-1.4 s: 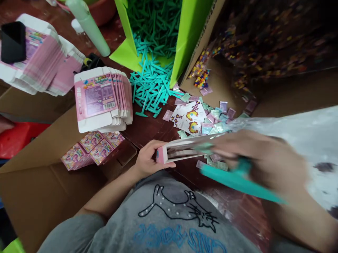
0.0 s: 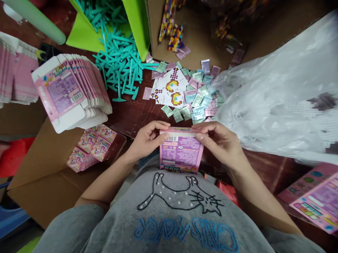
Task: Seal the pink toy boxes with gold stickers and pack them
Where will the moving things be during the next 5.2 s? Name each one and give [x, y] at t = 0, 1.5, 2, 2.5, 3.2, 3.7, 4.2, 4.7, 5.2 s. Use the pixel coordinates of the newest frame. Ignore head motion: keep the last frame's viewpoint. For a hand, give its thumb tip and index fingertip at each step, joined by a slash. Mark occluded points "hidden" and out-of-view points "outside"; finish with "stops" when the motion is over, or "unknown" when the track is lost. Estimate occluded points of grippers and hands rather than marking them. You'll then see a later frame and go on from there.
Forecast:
pink toy box: [181, 150] outside [314, 207] [331, 204] stops
pink toy box: [59, 93] hidden hidden hidden [162, 125] [167, 136] [170, 140] [164, 140] [152, 135]
right hand: [197, 135]/[199, 134] outside [320, 177]/outside [266, 135]/[284, 101] [170, 117]/[174, 89] [178, 117]/[175, 104] [174, 111]/[176, 110] [169, 83]/[177, 79] [169, 26]/[172, 33]

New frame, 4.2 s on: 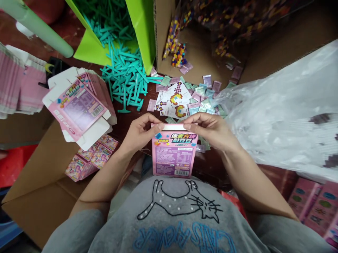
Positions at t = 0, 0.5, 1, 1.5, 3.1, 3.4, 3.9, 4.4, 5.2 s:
pink toy box: [174, 151] [168, 152] [155, 143] [159, 140] [188, 155] [170, 151] [139, 139] [132, 142] [118, 148]
pattern card and bead bag bundle: hidden hidden [182, 49] [201, 48] [204, 126] [178, 132] hidden hidden hidden
left hand: [166, 126]/[160, 128] [158, 136]/[157, 131] [137, 125]/[135, 123] [151, 137]/[162, 128] [190, 155]/[182, 130] [167, 155]/[160, 131] [131, 152]/[121, 142] unknown
right hand: [183, 127]/[183, 126] [174, 97]/[181, 93] [174, 46]/[177, 52] [199, 43]/[202, 43] [223, 137]/[215, 130] [176, 142]/[168, 134] [137, 99]/[135, 102] [150, 105]/[150, 106] [152, 104]/[151, 98]

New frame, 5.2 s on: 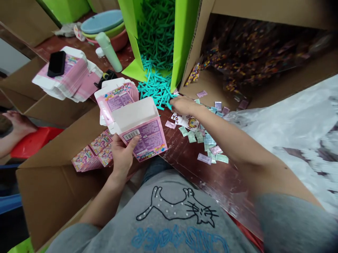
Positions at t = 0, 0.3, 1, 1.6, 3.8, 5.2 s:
pink toy box: [143, 134] [143, 134] [178, 134] [189, 151] hidden hidden
pink toy box: [117, 101] [117, 101] [117, 101] [117, 101] [168, 135] [194, 145]
teal plastic tool with sachet: hidden [164, 121] [191, 119] hidden hidden hidden
left hand: [138, 137]/[128, 133] [141, 139]/[130, 135] [177, 147]/[166, 130] [181, 148]/[175, 132] [163, 134]/[158, 112] [190, 126]/[187, 126]
right hand: [171, 113]/[170, 109] [167, 127]/[166, 123] [184, 131]/[187, 116] [207, 146]/[206, 133] [210, 148]/[206, 127] [207, 131]/[206, 130]

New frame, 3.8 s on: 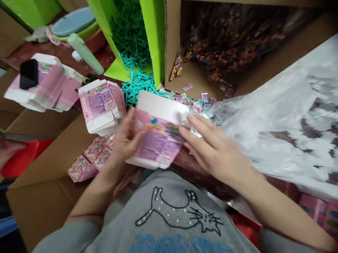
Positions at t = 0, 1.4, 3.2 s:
pink toy box: [157, 135] [183, 138] [161, 134]
left hand: [150, 136]/[140, 113] [177, 123]/[174, 124] [173, 101]/[176, 88]
right hand: [196, 144]/[186, 125] [195, 126]/[193, 126] unknown

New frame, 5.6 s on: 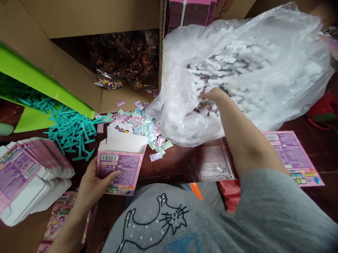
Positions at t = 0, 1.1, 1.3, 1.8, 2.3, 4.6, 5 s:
pink toy box: [119, 169] [146, 170] [140, 171] [130, 171] [120, 166] [93, 172] [114, 173]
pattern card and bead bag bundle: [204, 97] [149, 103] [140, 114] [121, 127] [113, 134] hidden hidden
left hand: [118, 168]/[108, 155] [143, 176]/[136, 158] [139, 175]/[132, 160] [129, 172]/[123, 160] [118, 168]/[111, 157] [104, 186]/[82, 178] [125, 179]/[113, 168]
right hand: [198, 93]/[201, 91] [146, 116]/[151, 102] [134, 128]/[141, 110] [120, 131]/[128, 125] [116, 141]/[126, 137] unknown

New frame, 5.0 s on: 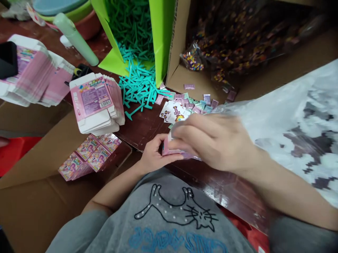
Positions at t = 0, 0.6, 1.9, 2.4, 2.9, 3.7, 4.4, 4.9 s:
pink toy box: [178, 146] [187, 164] outside hidden hidden hidden hidden hidden
pink toy box: [91, 100] [91, 100] [91, 100] [91, 100] [124, 119] [176, 148] [179, 154] [163, 140]
left hand: [181, 157]/[173, 139] [174, 152]/[176, 146] unknown
right hand: [178, 146]/[181, 138] [200, 161]/[198, 151] unknown

